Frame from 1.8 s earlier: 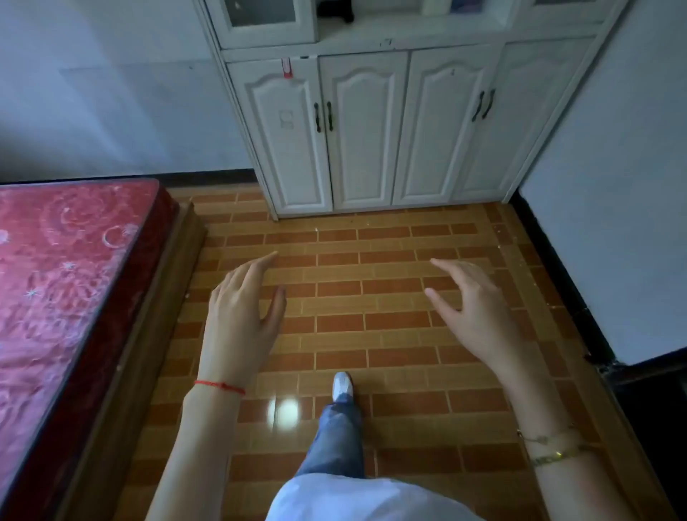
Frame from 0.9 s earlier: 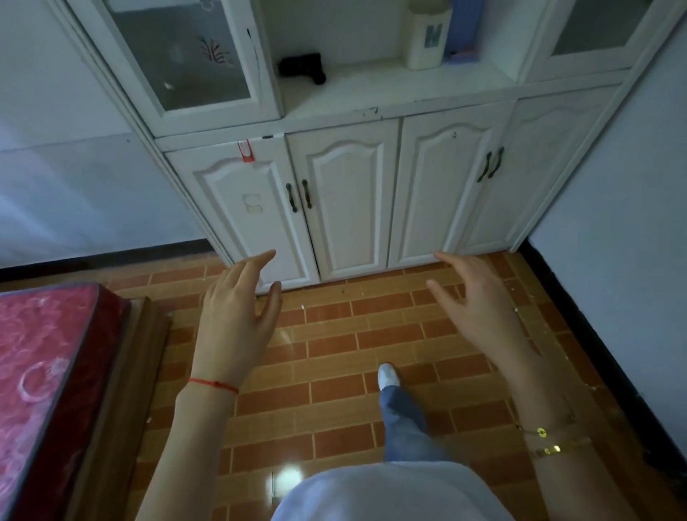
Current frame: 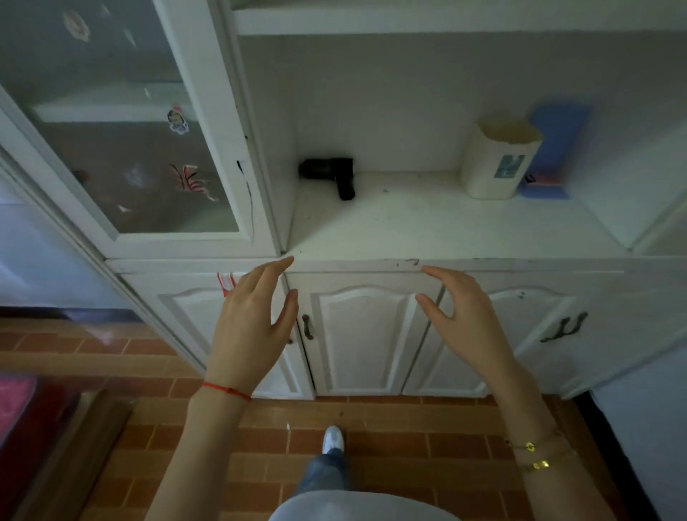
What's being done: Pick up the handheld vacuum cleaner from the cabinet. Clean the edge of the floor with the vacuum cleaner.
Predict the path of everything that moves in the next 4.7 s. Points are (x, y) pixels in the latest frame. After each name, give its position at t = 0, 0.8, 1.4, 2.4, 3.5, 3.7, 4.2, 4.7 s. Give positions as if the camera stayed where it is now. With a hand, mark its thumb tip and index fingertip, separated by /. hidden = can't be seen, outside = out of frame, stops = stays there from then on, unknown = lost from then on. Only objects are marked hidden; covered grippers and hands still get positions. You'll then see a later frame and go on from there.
black handheld vacuum cleaner: (332, 172) (332, 172) (332, 168) (346, 157) (431, 202) (449, 215) (522, 282) outside
left hand: (293, 293)/(289, 261) (318, 187)/(316, 168) (320, 208)/(314, 196) (322, 201)/(315, 200) (366, 227)/(372, 218) (375, 232)/(382, 223) (430, 275)/(440, 268) (579, 391)/(569, 386)
right hand: (420, 296)/(423, 268) (365, 170)/(369, 164) (338, 171)/(351, 181) (348, 165)/(348, 170) (437, 200)/(424, 215) (448, 218)/(437, 229) (514, 292)/(501, 295) outside/(685, 490)

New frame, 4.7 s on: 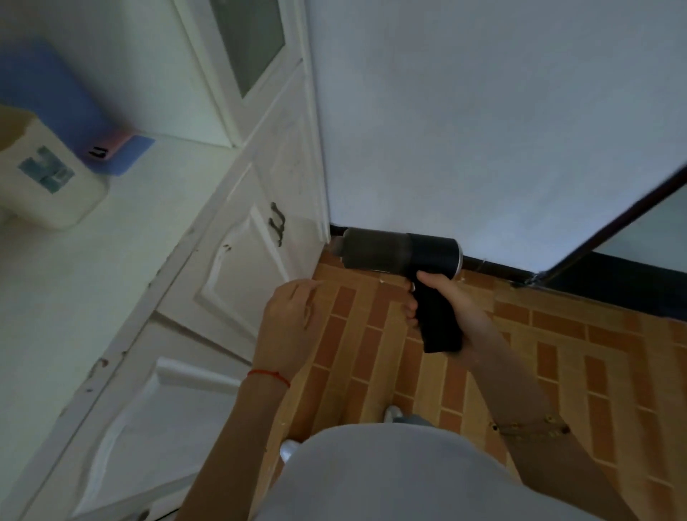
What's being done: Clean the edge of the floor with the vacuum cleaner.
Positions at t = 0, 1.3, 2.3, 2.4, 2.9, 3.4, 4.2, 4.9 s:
black handheld vacuum cleaner: (410, 257) (438, 91) (439, 90) (441, 89) (435, 105) (405, 178) (372, 250) (369, 255)
left hand: (321, 297)/(317, 290) (376, 129)/(372, 131) (382, 129)/(378, 133) (390, 118)/(381, 136) (376, 140)/(371, 146) (360, 203)/(354, 205) (347, 272)/(345, 266) (348, 277)/(344, 270)
right hand: (411, 277)/(404, 291) (434, 130)/(427, 140) (433, 128)/(433, 133) (435, 127)/(434, 133) (432, 139)/(432, 143) (401, 197)/(402, 201) (370, 258)/(373, 255) (368, 263)/(369, 261)

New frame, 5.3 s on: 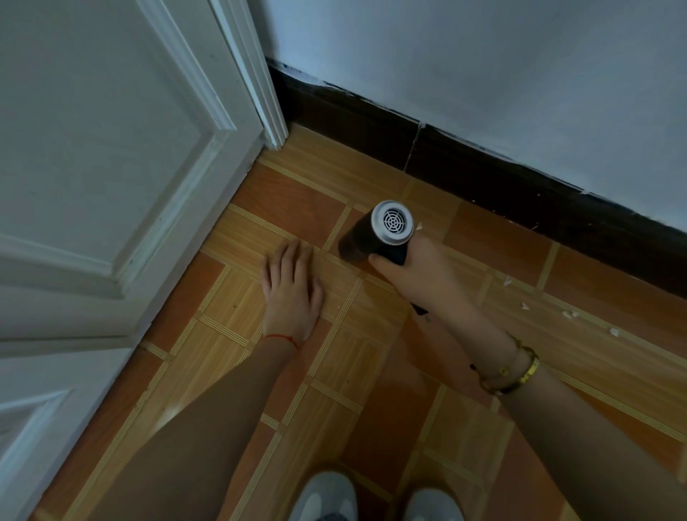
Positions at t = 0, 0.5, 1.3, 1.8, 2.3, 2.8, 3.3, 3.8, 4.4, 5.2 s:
black handheld vacuum cleaner: (379, 232) (448, 223) (341, 156) (327, 127) (282, 157) (246, 196) (262, 206) (253, 249) (378, 179) (414, 175)
left hand: (317, 275)/(308, 248) (320, 276)/(312, 252) (305, 275)/(297, 252) (305, 275)/(296, 250) (306, 277)/(296, 251) (299, 295)/(293, 264) (297, 320)/(294, 285) (302, 327)/(299, 293) (327, 282)/(321, 256) (329, 281)/(324, 254)
right hand: (373, 255)/(377, 238) (436, 241)/(458, 214) (329, 176)/(350, 149) (306, 142)/(333, 119) (278, 179)/(289, 164) (241, 220)/(253, 194) (251, 231)/(267, 197) (257, 275)/(261, 243) (361, 195)/(388, 165) (393, 189)/(423, 161)

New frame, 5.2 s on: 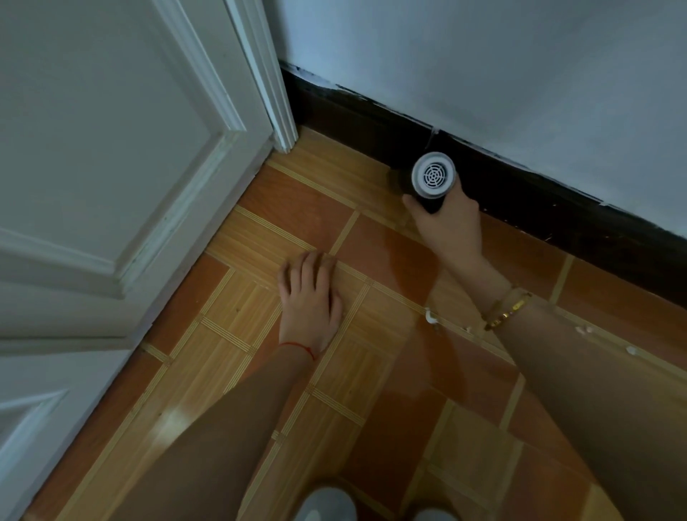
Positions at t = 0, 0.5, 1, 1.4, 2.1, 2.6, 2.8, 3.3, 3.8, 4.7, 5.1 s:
black handheld vacuum cleaner: (425, 182) (352, 140) (420, 170) (505, 224) (493, 314) (511, 343) (515, 346) (524, 352) (597, 359) (593, 315) (627, 357)
left hand: (334, 287)/(330, 259) (336, 288)/(330, 259) (336, 288)/(328, 261) (337, 289)/(330, 265) (397, 316)/(400, 286) (396, 317)/(400, 286) (397, 319)/(401, 287) (395, 321)/(400, 288) (442, 323)/(442, 290) (454, 313)/(449, 279) (489, 333)/(483, 297)
right hand: (404, 195)/(435, 168) (335, 159)/(358, 133) (399, 185)/(429, 160) (482, 237)/(516, 211) (479, 337)/(490, 307) (495, 362)/(510, 327) (499, 366)/(521, 330) (506, 371)/(530, 339) (571, 371)/(597, 354) (575, 330)/(603, 304) (609, 376)/(641, 346)

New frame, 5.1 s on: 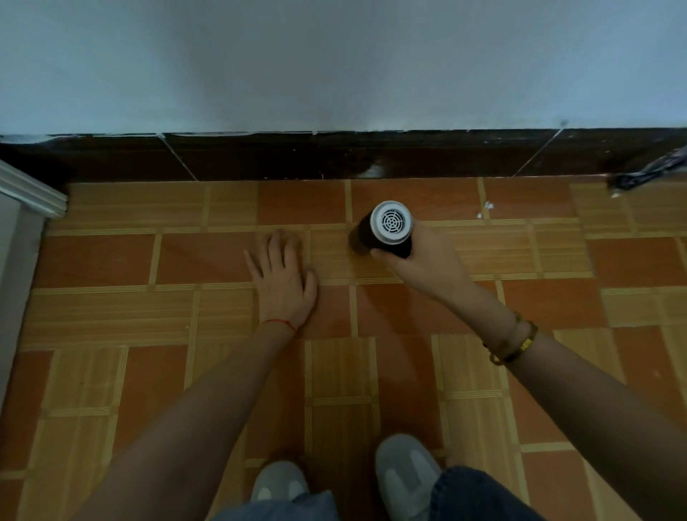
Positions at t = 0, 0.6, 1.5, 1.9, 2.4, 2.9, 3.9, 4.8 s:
black handheld vacuum cleaner: (382, 230) (404, 214) (440, 216) (441, 220) (437, 220) (451, 215) (505, 222) (531, 218)
left hand: (309, 268)/(293, 243) (332, 268)/(318, 241) (351, 265)/(343, 237) (359, 264)/(352, 238) (360, 266)/(354, 231) (377, 261)/(364, 232) (410, 261)/(403, 236) (418, 259)/(409, 236)
right hand: (374, 250)/(391, 217) (392, 232)/(413, 198) (424, 234)/(449, 207) (428, 239)/(448, 213) (429, 236)/(442, 202) (440, 231)/(455, 204) (494, 237)/(508, 214) (518, 231)/(537, 210)

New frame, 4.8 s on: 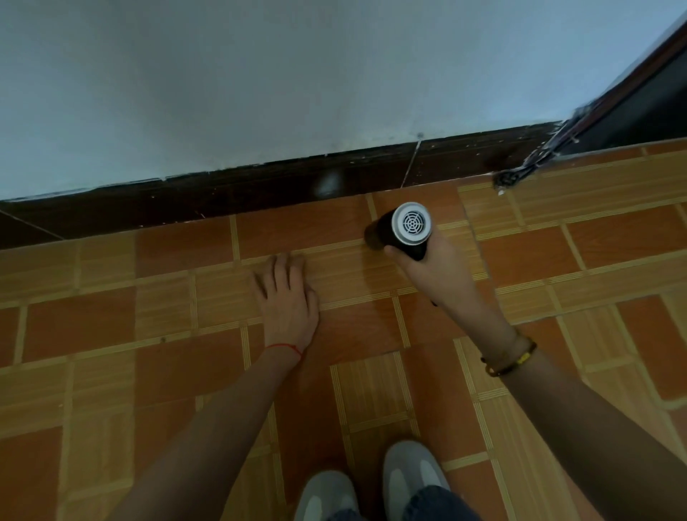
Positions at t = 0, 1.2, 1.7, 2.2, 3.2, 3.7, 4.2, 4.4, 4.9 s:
black handheld vacuum cleaner: (401, 231) (489, 226) (530, 209) (545, 203) (531, 193) (500, 202) (546, 202) (541, 190) (521, 199)
left hand: (306, 286)/(298, 263) (392, 259)/(385, 234) (431, 256)/(424, 229) (438, 247)/(425, 227) stops
right hand: (388, 247)/(409, 221) (479, 240)/(495, 215) (517, 220)/(533, 198) (532, 214)/(546, 199) (522, 207)/(530, 196) (493, 215)/(500, 193) (533, 213)/(555, 191) (528, 202)/(544, 186) (513, 213)/(521, 196)

